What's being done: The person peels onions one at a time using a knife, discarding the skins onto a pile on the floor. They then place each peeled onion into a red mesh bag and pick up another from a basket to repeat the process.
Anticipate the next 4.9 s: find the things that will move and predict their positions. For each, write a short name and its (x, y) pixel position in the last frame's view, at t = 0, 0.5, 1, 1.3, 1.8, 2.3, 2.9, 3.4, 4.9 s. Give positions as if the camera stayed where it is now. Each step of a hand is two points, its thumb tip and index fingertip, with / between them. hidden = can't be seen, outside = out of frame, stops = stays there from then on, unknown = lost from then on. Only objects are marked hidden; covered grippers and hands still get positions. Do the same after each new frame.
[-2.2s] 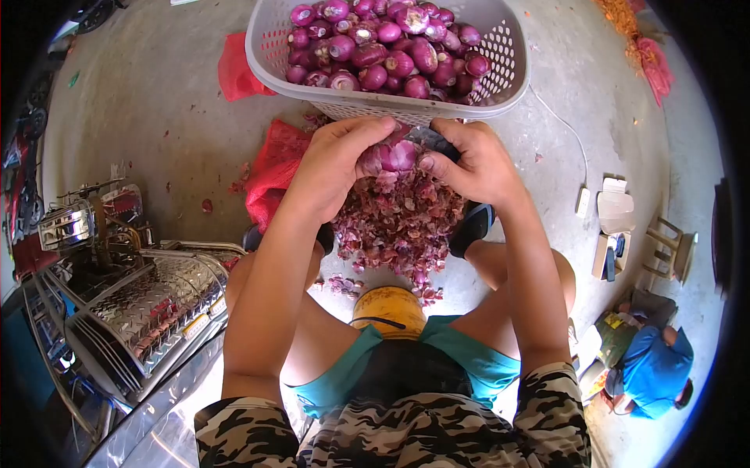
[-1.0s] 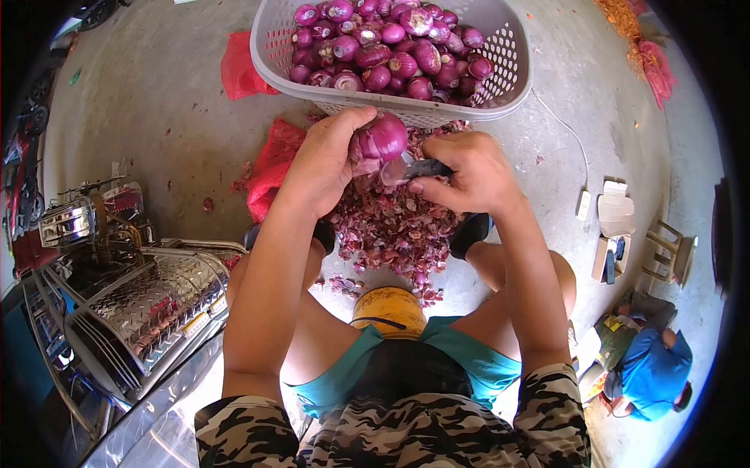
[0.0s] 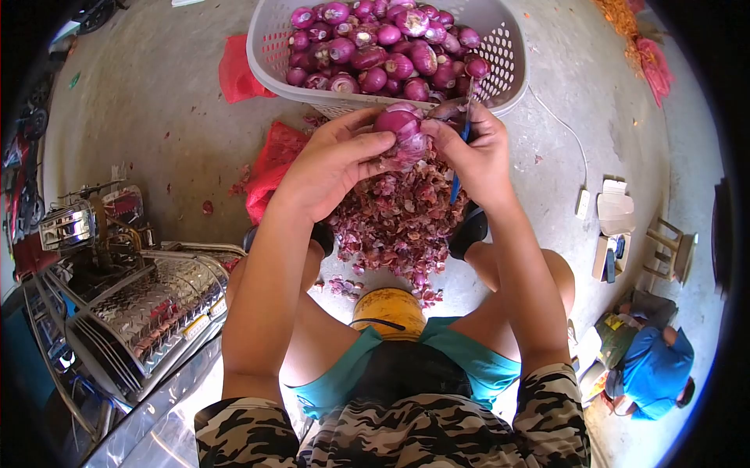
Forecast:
large red onion: (398, 126) (399, 134) (395, 124) (401, 121) (370, 114) (380, 115) (380, 110) (377, 114) (387, 154)
blue-handled knife: (465, 132) (460, 145) (454, 139) (457, 139) (440, 136) (449, 113) (447, 116) (422, 120) (437, 141)
left hand: (384, 133)/(396, 110) (387, 142)/(389, 109) (384, 127)/(388, 102) (381, 120)/(386, 95) (351, 111)/(353, 81) (389, 132)/(369, 93) (364, 102)/(378, 96) (368, 106)/(374, 100) (382, 135)/(400, 132)
right hand: (424, 129)/(426, 110) (427, 127)/(419, 116) (427, 117)/(425, 107) (431, 113)/(427, 99) (426, 153)/(433, 137) (426, 116)/(428, 110) (432, 132)/(443, 115) (437, 136)/(439, 133) (420, 154)/(447, 140)

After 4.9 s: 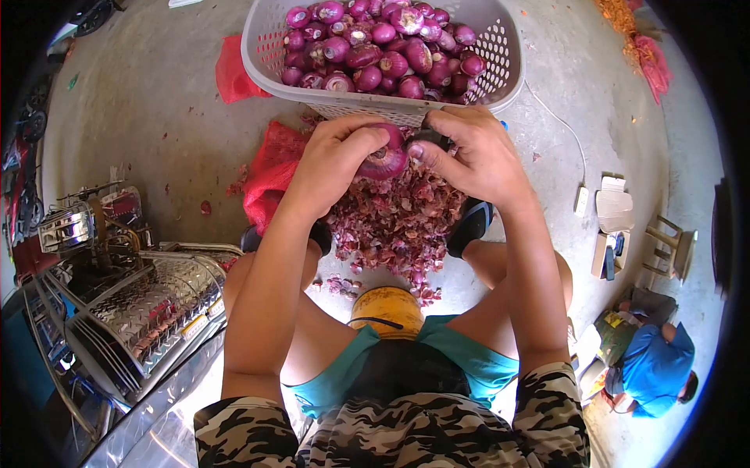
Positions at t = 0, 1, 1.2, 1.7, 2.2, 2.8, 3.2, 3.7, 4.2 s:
large red onion: (381, 152) (369, 173) (371, 172) (370, 180) (371, 182) (372, 156) (369, 152) (372, 153) (387, 147)
blue-handled knife: (431, 138) (410, 172) (413, 161) (409, 173) (401, 170) (410, 155) (410, 159) (408, 161) (406, 153)
left hand: (376, 134)/(394, 130) (381, 156)/(379, 155) (380, 150)/(376, 150) (385, 162)/(370, 160) (378, 157)/(369, 161) (358, 125)/(359, 132) (356, 121)/(356, 128) (360, 125)/(355, 127) (376, 132)/(366, 131)
right hand: (414, 152)/(441, 138) (394, 189)/(426, 170) (394, 182)/(425, 163) (397, 186)/(416, 173) (401, 184)/(410, 173) (386, 175)/(395, 139) (385, 176)/(394, 136) (385, 173)/(396, 134) (387, 168)/(397, 139)

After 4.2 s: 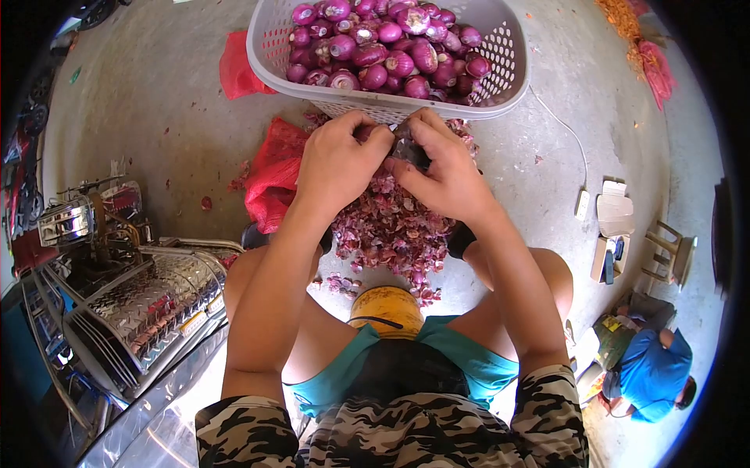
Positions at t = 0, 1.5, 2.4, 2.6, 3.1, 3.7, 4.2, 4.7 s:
large red onion: (393, 146) (384, 109) (388, 115) (388, 112) (356, 101) outside stops
blue-handled knife: (412, 152) (433, 180) (440, 186) (440, 186) (443, 134) (424, 161) (419, 147) (426, 159)
left hand: (382, 131)/(372, 130) (385, 113)/(376, 86) (404, 130)/(382, 90) (396, 119)/(382, 87) (337, 86)/(348, 86) (424, 148)/(417, 131) (338, 146)/(337, 126) (392, 158)/(395, 138)
right hand: (393, 167)/(403, 138) (415, 123)/(412, 108) (426, 122)/(421, 120) (431, 123)/(427, 121) (434, 143)/(448, 130) (419, 175)/(428, 148) (432, 171)/(437, 156) (440, 173)/(444, 161)

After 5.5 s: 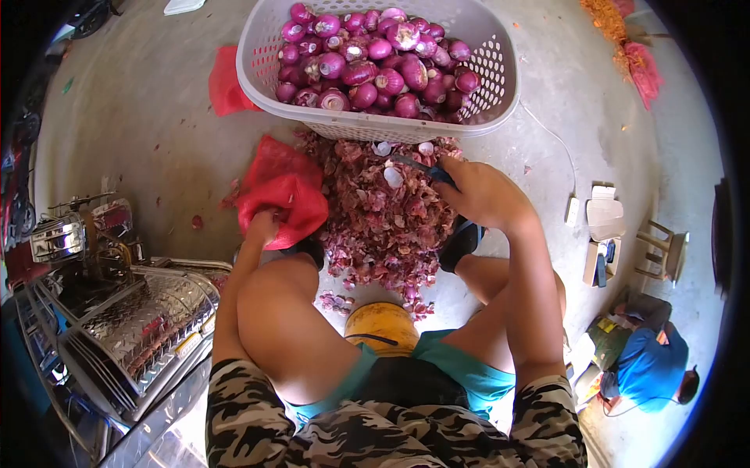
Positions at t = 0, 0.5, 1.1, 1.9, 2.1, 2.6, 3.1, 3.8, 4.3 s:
blue-handled knife: (431, 171) (430, 174) (421, 171) (428, 181) (436, 174) (438, 156) (452, 160) (439, 164) (467, 182)
small red onion: hidden hidden hidden (276, 216) (324, 192) (402, 177) (420, 175) (414, 165) (400, 143)
red mesh bag: (282, 192) (275, 177) (274, 170) (295, 192) stops
left hand: (280, 216)/(276, 208) (276, 185)/(271, 180) (263, 168)/(260, 165) (277, 204)/(285, 202) (349, 155)/(349, 161) (407, 185)/(402, 146) (431, 201)/(424, 147) (426, 197)/(421, 135) (398, 140)/(392, 119)
right hand: (442, 186)/(449, 174) (439, 191)/(449, 178) (431, 188)/(442, 176) (435, 201)/(443, 184) (446, 192)/(452, 173) (445, 171)/(449, 163) (435, 178)/(450, 167) (423, 174)/(447, 188) (456, 163)/(447, 172)

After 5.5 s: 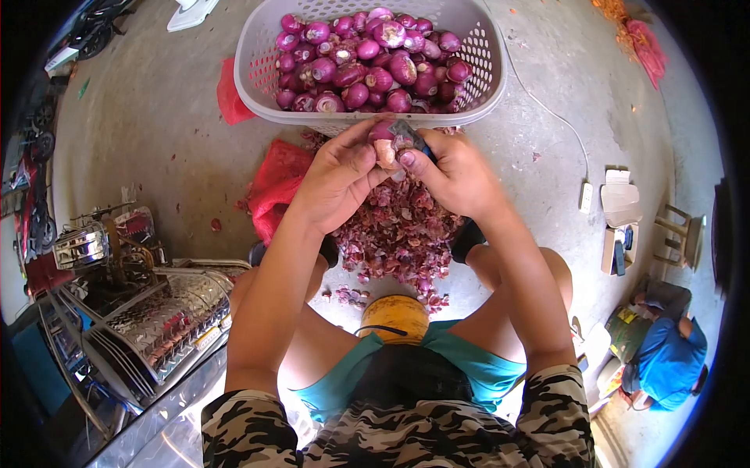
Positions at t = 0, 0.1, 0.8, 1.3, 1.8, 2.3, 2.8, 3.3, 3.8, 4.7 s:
blue-handled knife: (416, 142) (416, 139) (425, 160) (422, 129) (431, 121) (425, 125) (450, 112) (423, 131) (414, 148) (406, 159)
small red onion: (387, 140) (386, 138) (365, 121) (367, 124) (384, 133) (389, 142) (360, 120) (365, 119) (281, 61) (280, 74)
left hand: (367, 148)/(383, 117) (364, 147)/(384, 117) (330, 112)/(360, 108) (334, 113)/(366, 119) (353, 120)/(380, 121) (364, 127)/(387, 124) (323, 112)/(362, 112) (335, 116)/(360, 116) (273, 85)/(280, 77) (298, 212)/(299, 206)
right hand: (399, 158)/(415, 156) (399, 153)/(417, 154) (416, 166)/(437, 168) (431, 143)/(436, 143) (422, 134)/(437, 134) (415, 143)/(435, 137) (433, 130)/(445, 126) (412, 155)/(434, 143) (410, 167)/(425, 152) (408, 178)/(420, 156)

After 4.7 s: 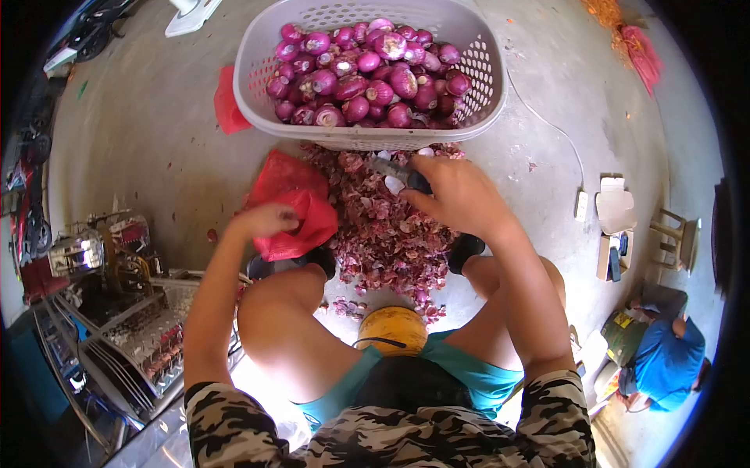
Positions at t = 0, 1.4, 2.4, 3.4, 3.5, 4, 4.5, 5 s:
blue-handled knife: (409, 177) (396, 196) (409, 199) (404, 169) (399, 174) (432, 147) (417, 154) (406, 163)
unpeeled red onion: hidden hidden hidden (333, 200) (361, 198) (414, 123) hidden hidden
handful of dry onion skins: hidden hidden hidden (360, 178) (374, 184) (387, 187) (381, 177) hidden
left hand: (297, 227)/(298, 220) (302, 286)/(299, 276) (304, 260)/(303, 253) (332, 162)/(358, 175) (357, 157)/(379, 172) (366, 156)/(403, 165) (359, 148)/(385, 146) (366, 155)/(384, 153)
right hand: (411, 196)/(422, 174) (402, 211)/(414, 192) (415, 215)/(428, 198) (390, 200)/(406, 166) (385, 203)/(397, 169) (414, 164)/(420, 154) (406, 167)/(425, 158) (396, 184)/(407, 159)

